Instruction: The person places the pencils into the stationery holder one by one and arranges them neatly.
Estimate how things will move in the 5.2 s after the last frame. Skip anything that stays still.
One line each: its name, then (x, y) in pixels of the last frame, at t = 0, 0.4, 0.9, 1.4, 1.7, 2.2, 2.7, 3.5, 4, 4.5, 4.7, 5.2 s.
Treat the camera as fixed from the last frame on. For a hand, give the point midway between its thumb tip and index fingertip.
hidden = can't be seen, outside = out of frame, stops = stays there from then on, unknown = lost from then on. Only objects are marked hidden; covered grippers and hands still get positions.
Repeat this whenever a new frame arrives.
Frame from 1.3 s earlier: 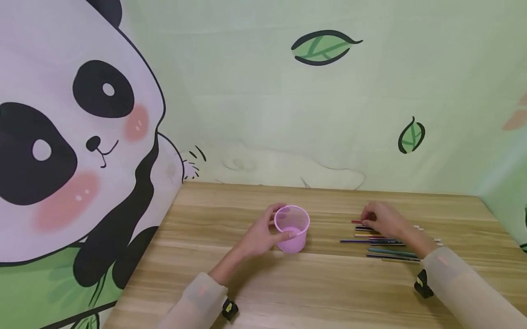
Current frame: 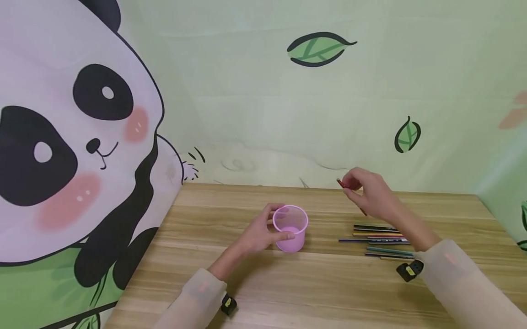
red pencil with dark stripes: (352, 196) (325, 191) (305, 195) (292, 213) (289, 219) (290, 214) stops
right hand: (334, 187) (315, 180) (301, 182) (288, 199) (286, 202) (287, 198) (292, 200) (341, 207) (355, 218) stops

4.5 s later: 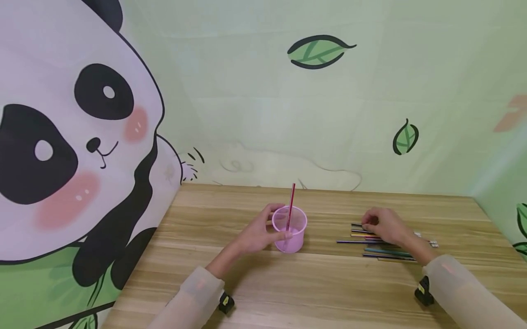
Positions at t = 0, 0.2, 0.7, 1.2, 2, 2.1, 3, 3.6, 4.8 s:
black pencil: (384, 228) (382, 228) (383, 228) (377, 224) (327, 195) (324, 193) (299, 213) (293, 212) (293, 212)
right hand: (352, 221) (352, 222) (352, 221) (349, 214) (328, 177) (326, 174) (296, 198) (293, 200) (345, 222)

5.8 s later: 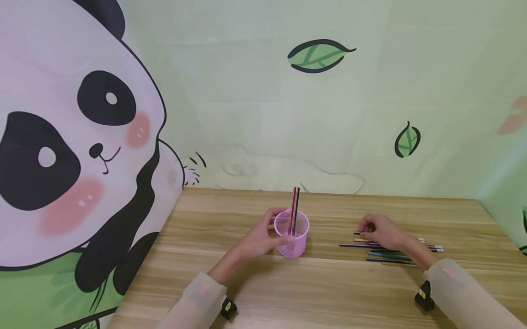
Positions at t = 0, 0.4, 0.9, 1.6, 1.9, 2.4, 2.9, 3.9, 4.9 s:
black pencil: (387, 236) (386, 234) (378, 229) (343, 197) (330, 193) (311, 200) (305, 217) (297, 216) (297, 216)
right hand: (349, 229) (349, 227) (347, 216) (335, 179) (329, 172) (311, 179) (302, 198) (298, 203) (342, 222)

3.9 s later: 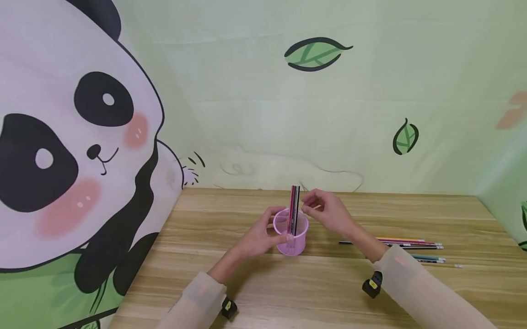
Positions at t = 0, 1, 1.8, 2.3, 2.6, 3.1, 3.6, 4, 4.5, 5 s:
yellow pencil: (391, 239) (391, 239) (383, 239) (385, 240) (386, 240) (385, 238) (378, 233) (364, 221) (328, 209) (313, 198)
right hand: (297, 202) (342, 220) (348, 232) (347, 232) (348, 231) (347, 228) (344, 216) (336, 200) (326, 185) (317, 171)

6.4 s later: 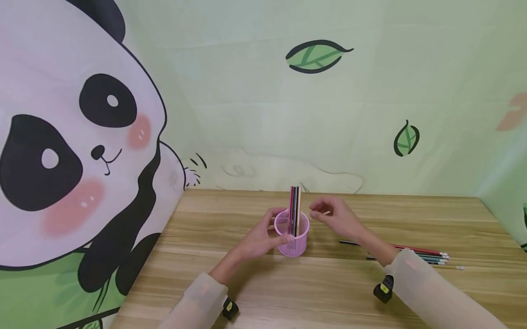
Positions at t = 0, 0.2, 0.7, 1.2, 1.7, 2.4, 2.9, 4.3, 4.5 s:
red pencil with white eraser: (410, 249) (410, 249) (410, 249) (410, 249) (400, 246) (394, 240) (378, 225) (313, 196) (309, 207)
right hand: (304, 208) (312, 214) (339, 227) (359, 235) (361, 236) (357, 226) (347, 203) (315, 175) (310, 183)

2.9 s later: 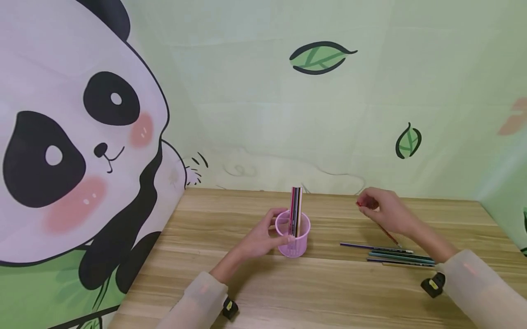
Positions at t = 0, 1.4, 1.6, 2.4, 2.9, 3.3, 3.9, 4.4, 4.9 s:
red pencil with white eraser: (380, 227) (315, 197) (311, 207) (306, 217) (301, 216) stops
right hand: (348, 205) (316, 176) (312, 184) (303, 197) (310, 214) (333, 228) (340, 239) stops

